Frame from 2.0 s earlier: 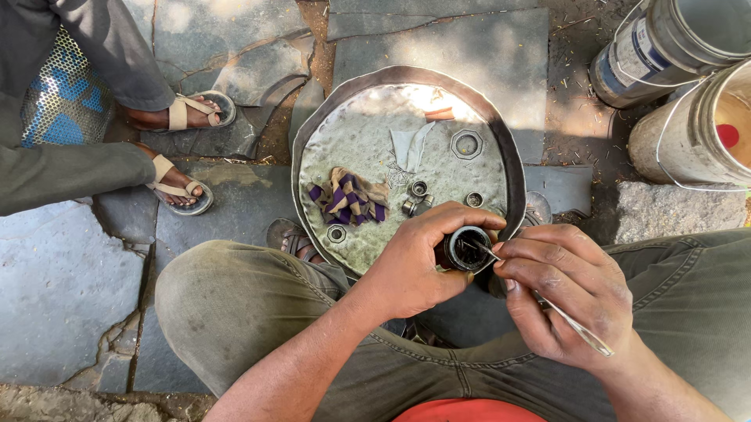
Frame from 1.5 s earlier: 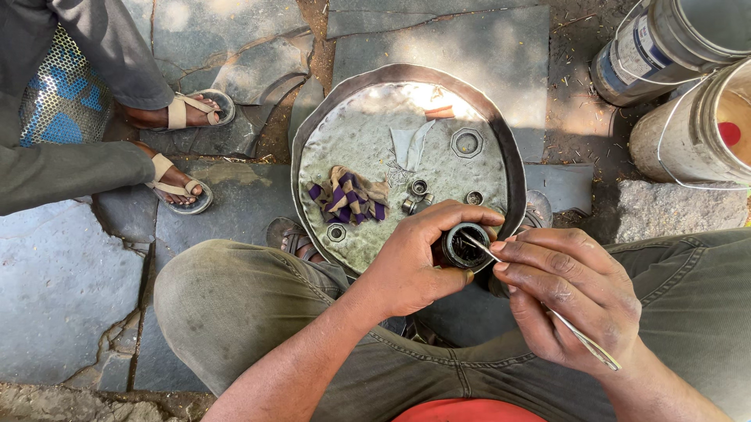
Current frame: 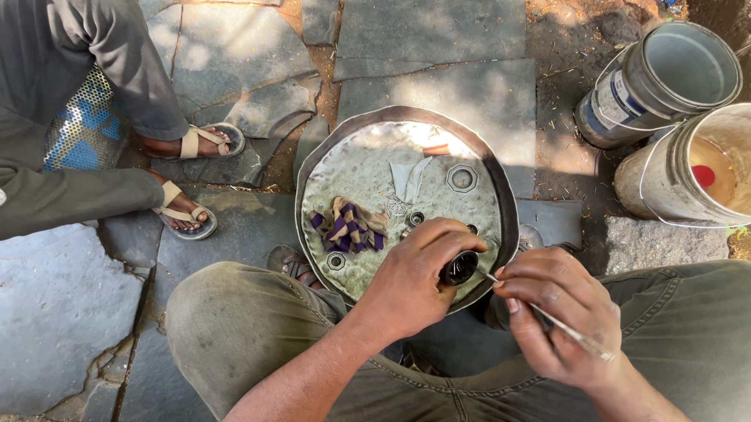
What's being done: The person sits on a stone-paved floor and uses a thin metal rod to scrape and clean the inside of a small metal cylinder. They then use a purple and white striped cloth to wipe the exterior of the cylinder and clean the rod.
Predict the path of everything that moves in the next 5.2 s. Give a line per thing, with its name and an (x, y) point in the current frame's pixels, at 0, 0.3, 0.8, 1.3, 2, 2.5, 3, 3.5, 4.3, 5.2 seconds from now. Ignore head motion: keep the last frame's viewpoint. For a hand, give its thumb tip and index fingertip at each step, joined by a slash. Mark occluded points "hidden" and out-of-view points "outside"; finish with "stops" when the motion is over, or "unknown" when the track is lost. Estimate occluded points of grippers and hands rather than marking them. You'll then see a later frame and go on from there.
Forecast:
thin metal rod: (544, 314) (540, 297) (533, 297) (527, 320) (539, 330) (550, 317) (543, 308) (531, 316) (539, 270) (531, 321)
left hand: (455, 285)/(479, 247) (453, 287)/(483, 248) (473, 282)/(479, 235) (476, 282)/(477, 234) (478, 283)/(480, 236) (468, 281)/(477, 234) (465, 282)/(476, 236) (468, 283)/(478, 238) (473, 283)/(477, 236) (464, 286)/(483, 247)
right hand: (508, 292)/(504, 287) (506, 286)/(501, 275) (499, 290)/(492, 276) (507, 300)/(496, 284) (509, 303)/(503, 291) (502, 295)/(507, 284) (494, 292)/(501, 277) (488, 297)/(492, 284) (517, 271)/(499, 259) (496, 302)/(496, 288)

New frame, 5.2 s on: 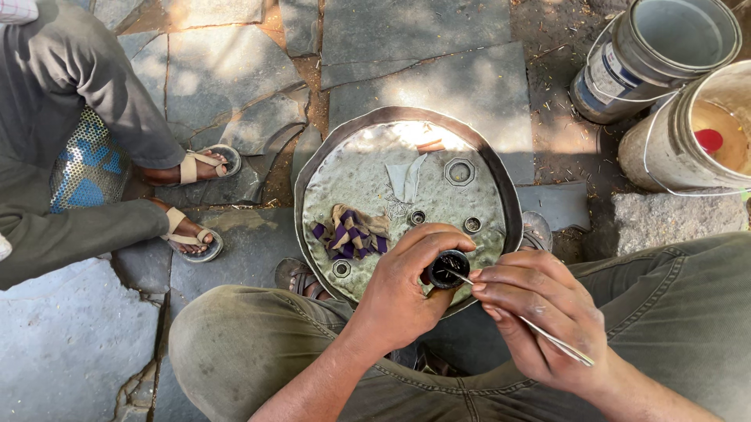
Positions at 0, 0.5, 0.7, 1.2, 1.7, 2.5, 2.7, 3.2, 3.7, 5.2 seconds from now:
thin metal rod: (521, 318) (536, 317) (525, 316) (534, 317) (523, 324) (537, 315) (524, 306) (521, 319) (548, 334) (559, 319)
left hand: (456, 287)/(469, 246) (446, 287)/(472, 250) (449, 286)/(473, 251) (451, 283)/(470, 245) (456, 283)/(469, 244) (474, 292)/(468, 243) (469, 291)/(471, 244) (468, 289)/(467, 242) (476, 296)/(474, 245) (472, 294)/(477, 244)
right hand: (486, 301)/(482, 288) (498, 307)/(494, 286) (490, 310)/(483, 290) (494, 306)/(487, 287) (490, 309)/(479, 288) (498, 294)/(500, 279) (486, 296)/(482, 281) (488, 304)/(484, 286) (508, 308)/(503, 288) (509, 294)/(512, 282)

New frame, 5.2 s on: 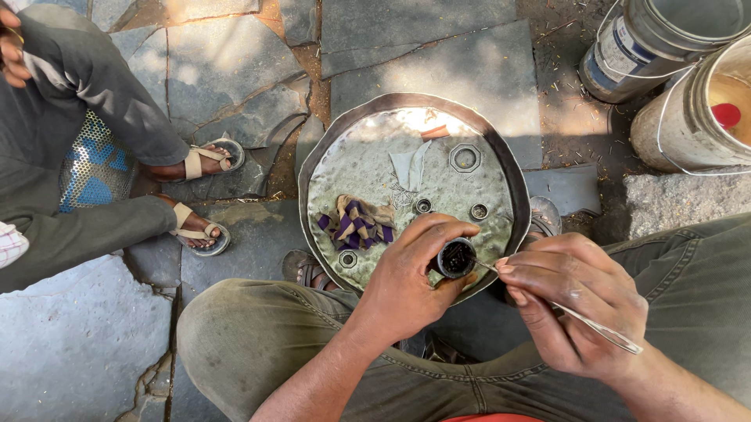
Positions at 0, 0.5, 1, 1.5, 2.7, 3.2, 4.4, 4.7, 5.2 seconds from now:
small dark metal cylinder: (455, 258) (453, 256) (441, 247) (447, 252) (454, 255) (456, 256) (448, 254) (448, 257) (451, 262)
thin metal rod: (559, 306) (534, 295) (535, 287) (540, 291) (526, 308) (531, 300) (533, 298) (538, 297) (531, 298)
left hand: (473, 282)/(475, 232) (470, 278)/(473, 229) (466, 272)/(459, 220) (466, 274)/(466, 225) (466, 268)/(470, 229) (463, 276)/(472, 229) (475, 282)/(468, 219) (474, 288)/(471, 234) (476, 289)/(474, 240)
right hand: (508, 282)/(510, 269) (488, 281)/(486, 267) (492, 281)/(484, 262) (492, 280)/(484, 264) (486, 289)/(476, 271) (483, 287)/(474, 270) (496, 283)/(484, 265) (488, 290)/(484, 274) (483, 290)/(477, 277)

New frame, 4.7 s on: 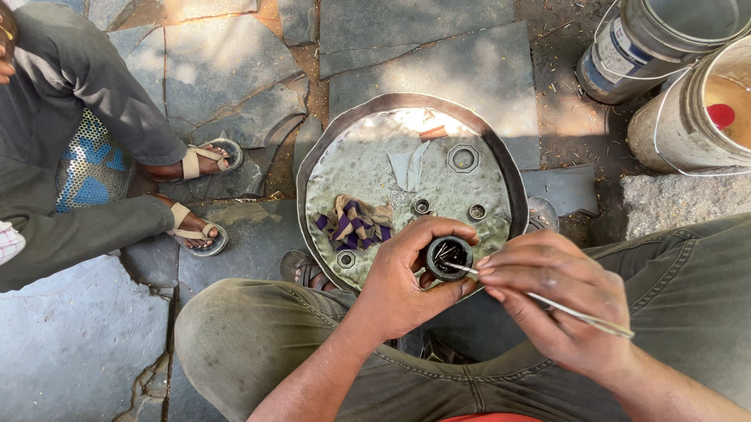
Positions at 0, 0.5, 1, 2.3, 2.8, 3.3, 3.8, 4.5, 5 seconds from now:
thin metal rod: (537, 298) (531, 298) (525, 308) (539, 280) (539, 298) (532, 279) (534, 280) (532, 278) (520, 302)
left hand: (474, 289)/(471, 235) (476, 290)/(474, 241) (466, 273)/(469, 234) (458, 275)/(463, 232) (457, 279)/(466, 232) (464, 277)/(467, 232) (463, 282)/(470, 236) (463, 281)/(465, 228) (474, 287)/(467, 237)
right hand: (488, 290)/(484, 275) (483, 291)/(477, 277) (488, 286)/(476, 265) (490, 275)/(485, 259) (492, 282)/(485, 266) (482, 278)/(479, 260) (493, 273)/(489, 261) (494, 277)/(490, 264) (477, 292)/(468, 276)

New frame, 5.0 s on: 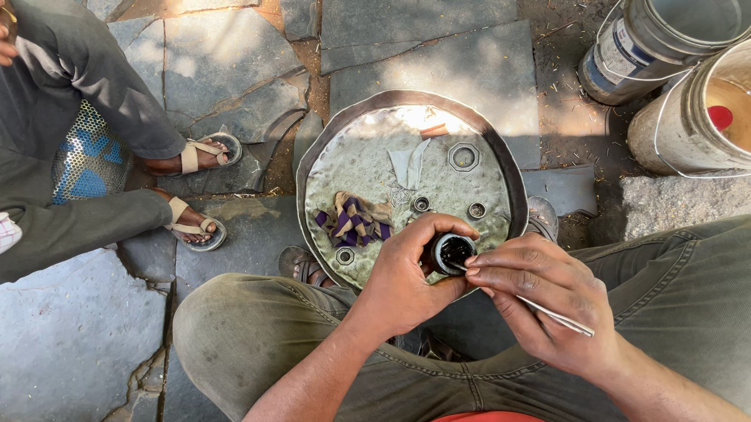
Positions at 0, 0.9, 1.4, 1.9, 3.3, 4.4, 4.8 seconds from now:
thin metal rod: (523, 300) (549, 313) (533, 313) (546, 306) (535, 243) (559, 282) (558, 277)
right hand: (480, 290)/(472, 273) (503, 295)/(495, 280) (497, 298)/(486, 281) (506, 279)/(499, 268) (511, 252)/(492, 240) (516, 281)/(507, 270) (507, 276)/(499, 263)

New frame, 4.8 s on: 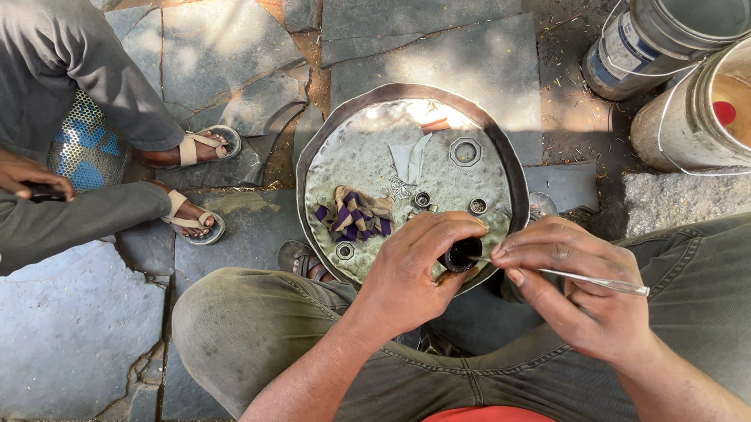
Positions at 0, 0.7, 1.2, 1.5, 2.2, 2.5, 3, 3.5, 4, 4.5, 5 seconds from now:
thin metal rod: (562, 274) (530, 297) (533, 304) (540, 315) (528, 320) (520, 315) (529, 303) (545, 283) (549, 263) (557, 297) (556, 250)
left hand: (471, 272)/(479, 231) (472, 271)/(478, 230) (475, 274)/(479, 232) (471, 275)/(478, 231) (474, 279)/(478, 228) (469, 281)/(480, 231) (467, 285)/(481, 233) (472, 288)/(488, 236) (465, 286)/(487, 231) stops
right hand: (510, 273)/(503, 260) (490, 286)/(479, 269) (494, 289)/(484, 274) (500, 296)/(489, 279) (497, 299)/(483, 279) (495, 292)/(480, 271) (483, 289)/(478, 269) (487, 278)/(488, 259) (501, 267)/(494, 252) (497, 284)/(495, 266) (515, 257)/(497, 254)

